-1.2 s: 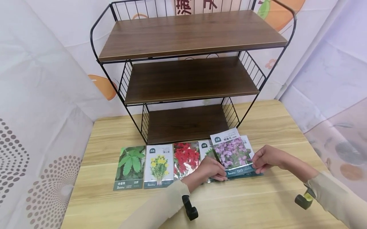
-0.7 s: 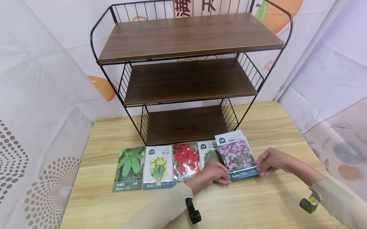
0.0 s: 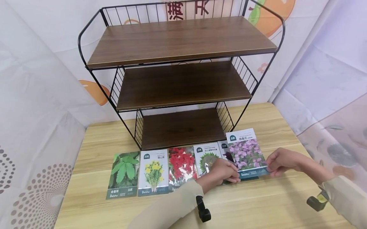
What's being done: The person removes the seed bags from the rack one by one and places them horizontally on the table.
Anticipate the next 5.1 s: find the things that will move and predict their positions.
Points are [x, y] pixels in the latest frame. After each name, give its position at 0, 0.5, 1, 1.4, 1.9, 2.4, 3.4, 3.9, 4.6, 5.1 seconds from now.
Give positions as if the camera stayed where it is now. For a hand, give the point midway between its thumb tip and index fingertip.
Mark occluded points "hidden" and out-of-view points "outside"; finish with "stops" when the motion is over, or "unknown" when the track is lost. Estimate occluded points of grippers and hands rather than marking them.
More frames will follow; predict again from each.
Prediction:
pink-purple flower seed packet: [247, 154] [255, 150] [257, 149] [259, 150] [262, 154] [263, 155] [263, 155] [263, 155] [262, 159] [262, 159]
left hand: [244, 176] [253, 171] [257, 169] [258, 168] [260, 171] [261, 172] [262, 174] [262, 177] [259, 176] [230, 155]
right hand: [273, 172] [281, 167] [285, 165] [286, 166] [289, 168] [290, 168] [291, 168] [291, 169] [291, 165] [282, 154]

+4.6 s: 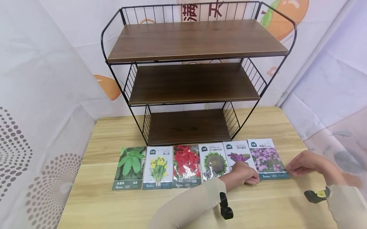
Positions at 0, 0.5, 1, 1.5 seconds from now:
left hand: [263, 178] [234, 155] [202, 140] unknown
right hand: [295, 169] [287, 158] [266, 134] unknown

